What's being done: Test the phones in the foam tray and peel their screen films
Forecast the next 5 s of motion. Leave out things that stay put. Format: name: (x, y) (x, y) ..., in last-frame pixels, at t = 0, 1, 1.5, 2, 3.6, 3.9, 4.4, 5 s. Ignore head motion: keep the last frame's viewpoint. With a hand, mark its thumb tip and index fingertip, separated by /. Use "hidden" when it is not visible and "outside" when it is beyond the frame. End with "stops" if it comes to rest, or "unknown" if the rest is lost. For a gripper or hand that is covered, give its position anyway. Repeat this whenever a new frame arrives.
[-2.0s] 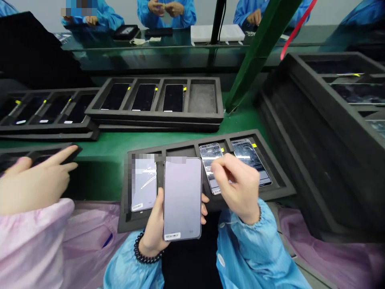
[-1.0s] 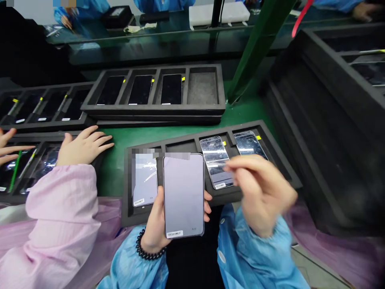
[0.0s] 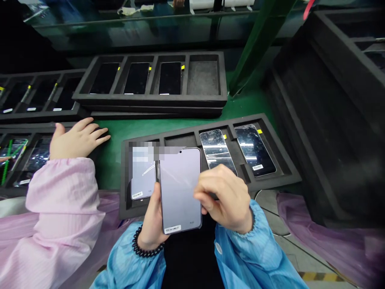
smartphone with pale lit screen: (180, 190) (191, 196) (197, 195) (198, 198) (185, 190) (181, 186) (180, 180) (180, 181)
clear screen film with white label: (180, 190) (187, 198) (193, 198) (191, 181) (172, 178) (177, 190) (178, 181) (178, 181)
left hand: (160, 181)/(190, 184) (86, 153)/(124, 125) (178, 174)/(221, 196) (178, 176)/(222, 195) (169, 174)/(204, 183) (163, 170)/(197, 172) (161, 167)/(185, 164) (161, 168)/(188, 163)
right hand: (197, 192)/(195, 192) (177, 189)/(183, 188) (174, 153)/(180, 158) (182, 131)/(185, 139) (199, 160)/(197, 166) (203, 211)/(200, 200) (185, 208)/(182, 187) (176, 244)/(168, 217)

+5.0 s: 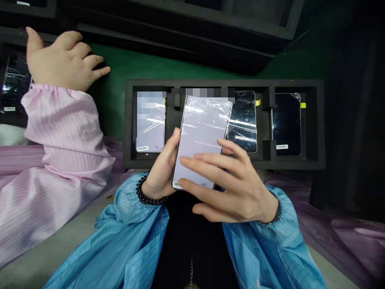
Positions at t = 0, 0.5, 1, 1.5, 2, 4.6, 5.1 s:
smartphone with pale lit screen: (201, 143) (200, 142) (200, 141) (192, 133) (200, 122) stops
clear screen film with white label: (201, 143) (200, 142) (200, 141) (192, 133) (200, 122) stops
smartphone with pale lit screen: (150, 122) (150, 122) (150, 122) (150, 122) (150, 122) (203, 169) (213, 166)
clear screen film with yellow tab: (150, 122) (150, 122) (150, 122) (150, 122) (150, 122) (196, 172) (175, 157)
left hand: (179, 124)/(209, 126) (177, 124)/(216, 136) (178, 123)/(216, 135) (174, 116)/(195, 116) (176, 123)/(159, 89) outside/(98, 52) (200, 130)/(229, 151)
right hand: (192, 204)/(183, 177) (184, 211)/(177, 188) (184, 210)/(180, 196) (213, 190)/(198, 171) (220, 150)/(205, 138) (222, 132)/(228, 147) (240, 92)/(229, 116)

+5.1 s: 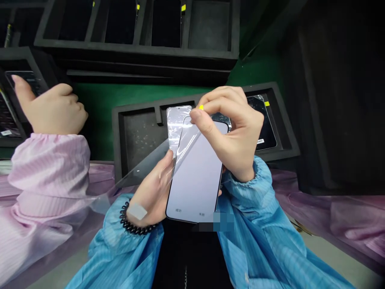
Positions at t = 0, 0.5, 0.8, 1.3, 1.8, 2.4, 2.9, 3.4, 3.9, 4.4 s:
smartphone with pale lit screen: (197, 170) (192, 165) (131, 146) (142, 140) stops
clear screen film with yellow tab: (158, 167) (162, 158) (131, 146) (142, 140) stops
left hand: (174, 140)/(207, 154) (158, 142)/(198, 148) (102, 138)/(130, 129) (114, 187)/(124, 160) (130, 194)/(132, 166) (136, 193)/(135, 165) (134, 193)/(127, 163) (133, 192)/(132, 163) (133, 192)/(134, 164) (131, 193)/(127, 165)
right hand: (191, 106)/(193, 124) (210, 105)/(220, 133) (241, 137)/(230, 150) (185, 167)/(182, 160) (183, 169)/(175, 153) (183, 170)/(174, 156) (183, 170)/(174, 154) stops

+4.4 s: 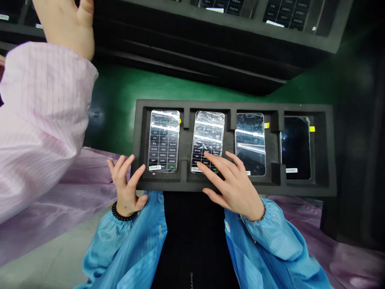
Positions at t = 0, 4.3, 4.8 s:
right hand: (204, 187)/(198, 165) (326, 239)/(309, 207) outside

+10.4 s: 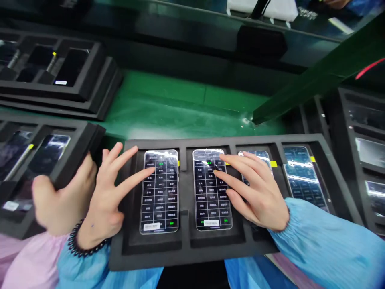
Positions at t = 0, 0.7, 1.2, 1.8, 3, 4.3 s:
left hand: (118, 225)/(152, 169) (143, 211)/(165, 166) (174, 204)/(180, 183) (170, 185)/(173, 166) (172, 187)/(173, 167) (166, 194)/(172, 176)
right hand: (229, 187)/(216, 175) (240, 172)/(233, 170) (226, 185)/(219, 169) (230, 173)/(220, 166) (232, 172)/(220, 166) (235, 177)/(221, 173)

